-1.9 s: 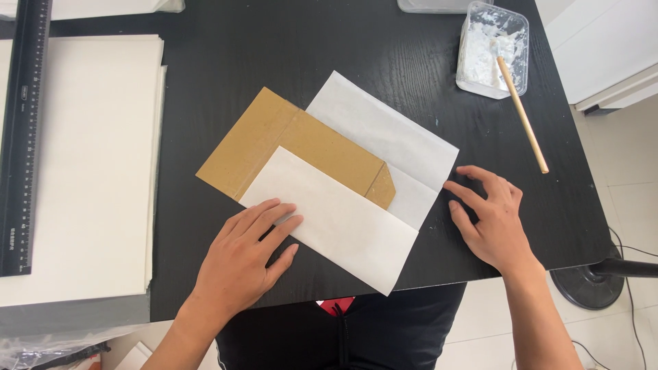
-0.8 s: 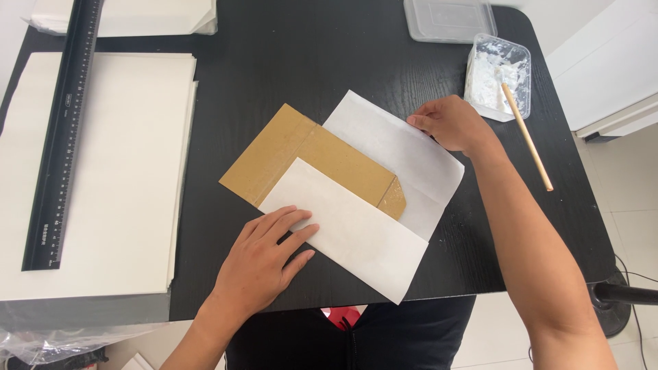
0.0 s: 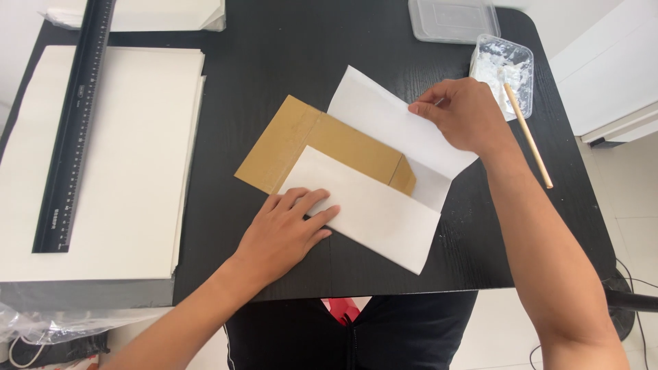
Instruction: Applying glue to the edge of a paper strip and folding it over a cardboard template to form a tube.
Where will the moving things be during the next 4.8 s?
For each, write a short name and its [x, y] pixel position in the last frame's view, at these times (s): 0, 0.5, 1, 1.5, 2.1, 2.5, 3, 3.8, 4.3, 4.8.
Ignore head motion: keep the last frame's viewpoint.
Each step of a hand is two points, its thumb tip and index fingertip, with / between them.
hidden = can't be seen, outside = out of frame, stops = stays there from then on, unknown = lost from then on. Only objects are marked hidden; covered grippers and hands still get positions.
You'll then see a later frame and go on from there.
white paper sheet: [372, 193] [382, 170] [381, 170] [382, 169] [381, 168] [380, 169] [378, 162] [375, 163] [374, 163] [371, 143]
brown cardboard template: [313, 137] [303, 129] [304, 127] [305, 126] [307, 124] [303, 126] [292, 130] stops
left hand: [330, 231]/[334, 211] [356, 205]/[355, 185] [355, 203]/[355, 185] [355, 202]/[353, 184] [354, 203]/[353, 184] [355, 203]/[355, 182] [356, 202]/[356, 176] stops
right hand: [417, 109]/[422, 111] [390, 146]/[398, 126] [395, 136]/[399, 129] [396, 129]/[396, 128] [402, 114]/[402, 111] [399, 125]/[398, 125] [387, 153]/[386, 151] [386, 162]/[384, 157] [386, 161]/[383, 158] [364, 166]/[366, 168]

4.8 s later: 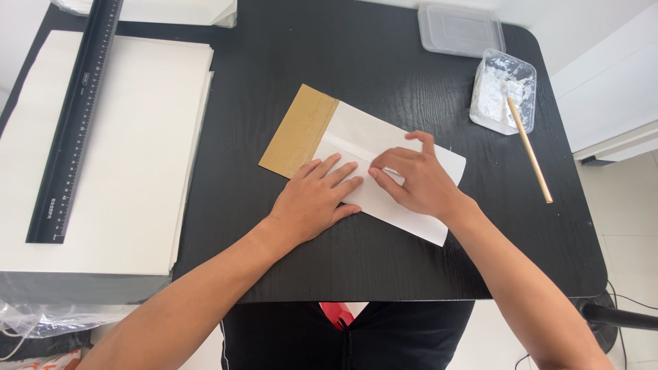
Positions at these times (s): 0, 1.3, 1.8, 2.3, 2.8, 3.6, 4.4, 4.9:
white paper sheet: [378, 149] [407, 159] [376, 167] [387, 169] stops
right hand: [370, 172]/[372, 174] [347, 150]/[337, 106] [349, 201]/[380, 152] [446, 201]/[458, 188] [450, 195]/[458, 193] [479, 189]/[488, 172] [463, 189]/[473, 168] [461, 196]/[467, 180]

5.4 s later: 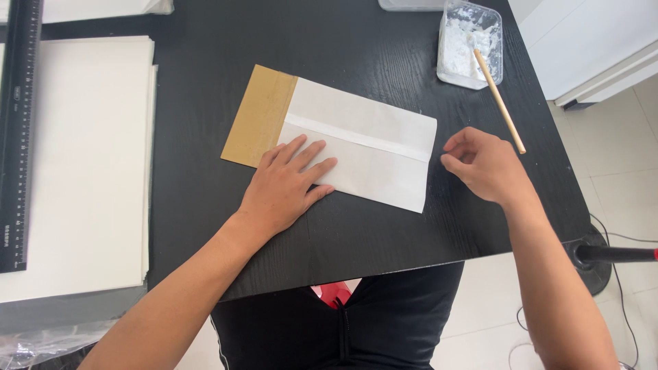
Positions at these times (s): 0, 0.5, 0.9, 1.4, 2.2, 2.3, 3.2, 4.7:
white paper sheet: [357, 144] [372, 143] [363, 141] [357, 142] [335, 154] [328, 164] [319, 161] [320, 161]
brown cardboard template: [259, 115] [260, 110] [261, 109] [262, 110] [270, 77] [282, 73] [289, 67] [288, 68]
left hand: [334, 186]/[333, 163] [331, 187]/[300, 165] [322, 180]/[287, 162] [328, 186]/[298, 157] [260, 134]/[277, 124] [256, 123]/[273, 119] [302, 139]/[306, 129] [306, 135]/[312, 125]
right hand: [444, 160]/[448, 151] [309, 148]/[291, 113] [313, 161]/[291, 120] [333, 185]/[366, 147] [404, 142]/[401, 125] [382, 139]/[373, 122] [319, 113]/[302, 78] [322, 104]/[303, 76]

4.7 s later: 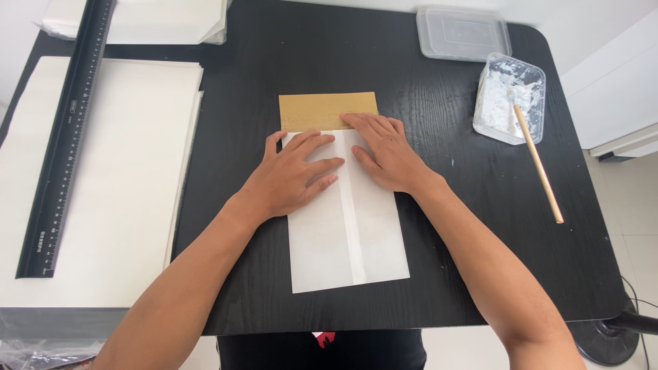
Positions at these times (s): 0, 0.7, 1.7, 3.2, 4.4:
white paper sheet: [347, 203] [334, 214] [333, 214] [344, 194] [345, 192]
brown cardboard template: [327, 110] [319, 118] [319, 117] [335, 104] [341, 100]
left hand: [337, 178]/[343, 166] [326, 169]/[325, 147] [327, 171]/[328, 153] [346, 213]/[344, 198] [350, 229]/[333, 228]
right hand: [355, 147]/[341, 118] [349, 155]/[335, 125] [348, 153]/[337, 123] [361, 140]/[354, 113] [368, 135]/[359, 111]

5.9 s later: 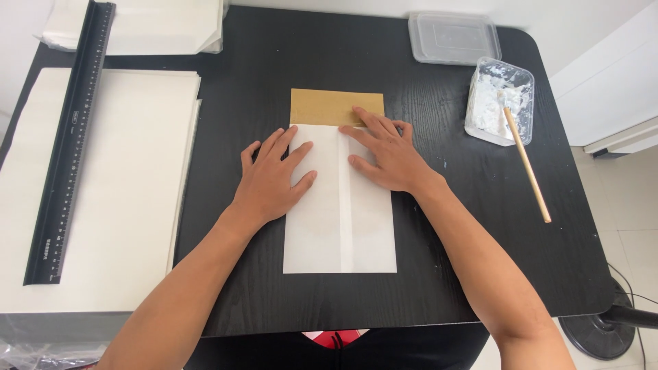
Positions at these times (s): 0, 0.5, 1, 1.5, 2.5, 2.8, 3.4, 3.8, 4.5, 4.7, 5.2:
brown cardboard template: [335, 107] [337, 107] [337, 108] [338, 108] [338, 110] [337, 111] [337, 112] [322, 106] [311, 105] stops
left hand: [314, 173]/[310, 147] [316, 172]/[310, 146] [318, 169]/[309, 142] [316, 169]/[309, 140] [318, 171]/[309, 143] [316, 171]/[308, 143] [317, 172]/[308, 144] [329, 196]/[332, 169] [334, 222]/[343, 229] [334, 213]/[340, 218] [295, 164]/[290, 138]
right hand: [350, 158]/[341, 132] [352, 159]/[343, 125] [350, 177]/[332, 152] [333, 353]/[300, 319] outside/[286, 336] [348, 267]/[341, 227] [344, 266]/[344, 225] [349, 251]/[350, 202] [367, 163]/[352, 147] [367, 164]/[353, 148] [367, 161]/[362, 139]

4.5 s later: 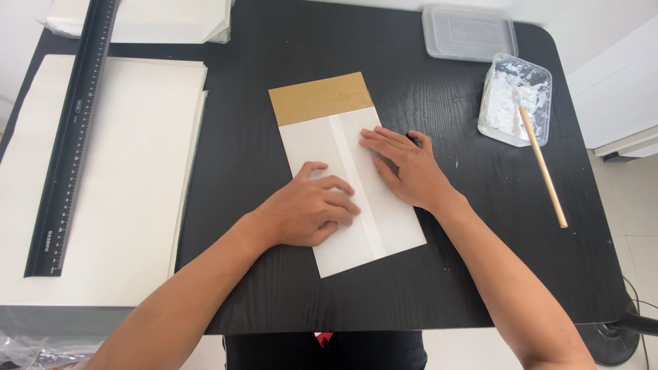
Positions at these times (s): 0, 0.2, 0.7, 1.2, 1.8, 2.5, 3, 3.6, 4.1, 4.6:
white paper sheet: [351, 188] [351, 187] [349, 186] [351, 187] [314, 204] [318, 208] [320, 208] [321, 206] [339, 198] [330, 190]
brown cardboard template: [320, 99] [320, 98] [321, 98] [321, 102] [313, 112] [304, 113] [306, 114] [307, 111] [317, 103] [326, 96]
left hand: [340, 220]/[348, 227] [340, 211]/[346, 215] [301, 159]/[296, 132] [352, 226]/[364, 204] [323, 168]/[317, 144] [322, 171]/[312, 138] [332, 196]/[324, 152] [325, 188]/[315, 148] [327, 195]/[321, 155] [316, 171]/[299, 140]
right hand: [376, 160]/[360, 144] [375, 161]/[361, 144] [375, 158]/[370, 135] [373, 170]/[368, 143] [362, 189]/[352, 181] [362, 183]/[353, 171] [363, 181]/[355, 162] [365, 180]/[358, 158] [374, 169]/[372, 146] [375, 168]/[373, 144]

